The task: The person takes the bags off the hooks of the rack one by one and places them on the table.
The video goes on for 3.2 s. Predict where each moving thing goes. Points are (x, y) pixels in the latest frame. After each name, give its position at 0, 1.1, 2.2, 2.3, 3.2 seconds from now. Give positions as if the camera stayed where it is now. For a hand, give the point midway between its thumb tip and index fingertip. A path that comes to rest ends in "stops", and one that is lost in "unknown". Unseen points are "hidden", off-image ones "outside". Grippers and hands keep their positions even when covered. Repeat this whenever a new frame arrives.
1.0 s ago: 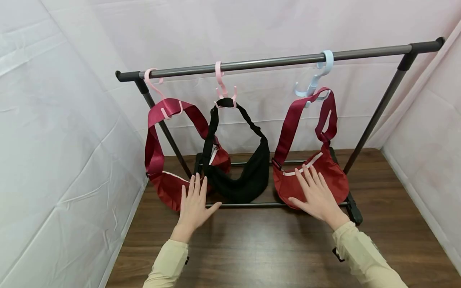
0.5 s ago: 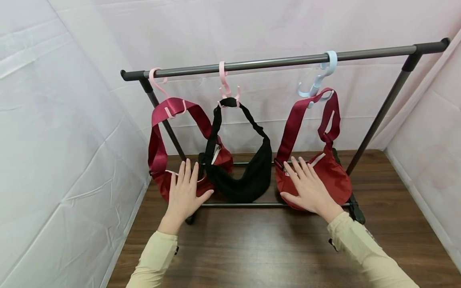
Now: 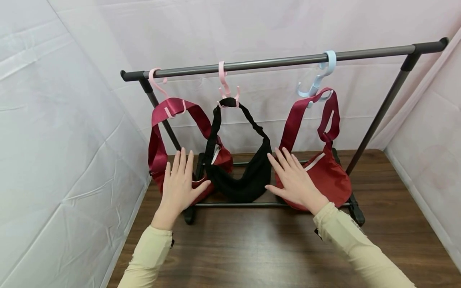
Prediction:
left hand: (198, 166) (173, 114) (154, 76) (153, 78) (156, 81)

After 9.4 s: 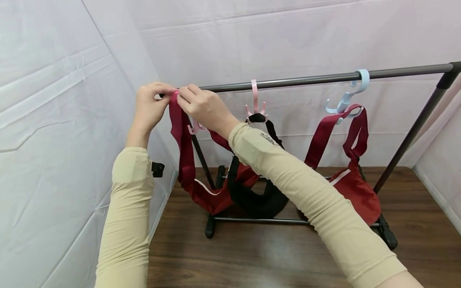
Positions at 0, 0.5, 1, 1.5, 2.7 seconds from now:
left hand: (174, 95) (163, 108) (165, 125) (175, 140) (170, 155)
right hand: (181, 97) (171, 111) (178, 110) (183, 107) (182, 108)

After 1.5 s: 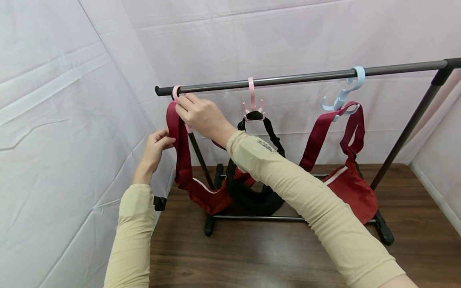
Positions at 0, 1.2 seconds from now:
left hand: (173, 139) (168, 153)

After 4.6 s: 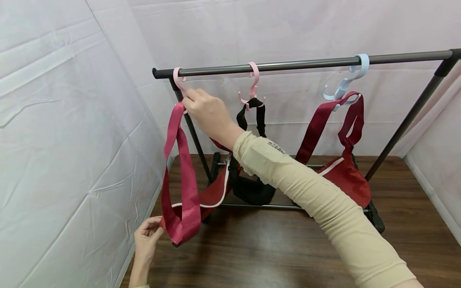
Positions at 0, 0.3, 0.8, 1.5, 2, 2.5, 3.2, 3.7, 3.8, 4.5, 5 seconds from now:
red shoulder bag: (202, 210) (200, 213) (193, 224) (202, 226) (206, 225) (206, 225) (208, 225) (212, 232) (209, 234) (204, 232) (203, 229)
left hand: (165, 219) (165, 222) (159, 220) (157, 212) (161, 208) (162, 209) (149, 207) (148, 211) (147, 213) (155, 206) (161, 206)
right hand: (187, 104) (187, 124) (191, 149) (208, 181) (245, 216) (228, 230) (242, 217) (244, 217) (243, 218) (239, 208) (234, 206)

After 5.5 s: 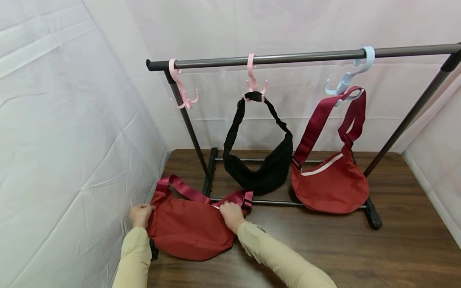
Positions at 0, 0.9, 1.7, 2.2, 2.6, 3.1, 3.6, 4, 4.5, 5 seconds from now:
left hand: (152, 204) (150, 206) (185, 152) (228, 127) (248, 102) (251, 76) (255, 66) (253, 69) stops
right hand: (221, 208) (224, 198) (256, 173) (266, 162) (269, 159) (271, 162) (272, 166) (273, 169) (272, 168) (269, 143)

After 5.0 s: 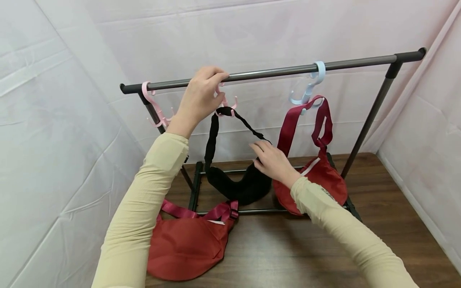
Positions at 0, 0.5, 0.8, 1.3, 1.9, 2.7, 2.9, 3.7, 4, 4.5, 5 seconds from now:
left hand: (221, 86) (222, 86) (222, 86) (221, 87) (221, 87) (221, 86) (222, 87) (222, 86) (222, 86) (217, 86) (203, 122)
right hand: (247, 152) (245, 127) (240, 122) (237, 120) (236, 103) (230, 100) (232, 100) (233, 99) (234, 96) (236, 94) (238, 89)

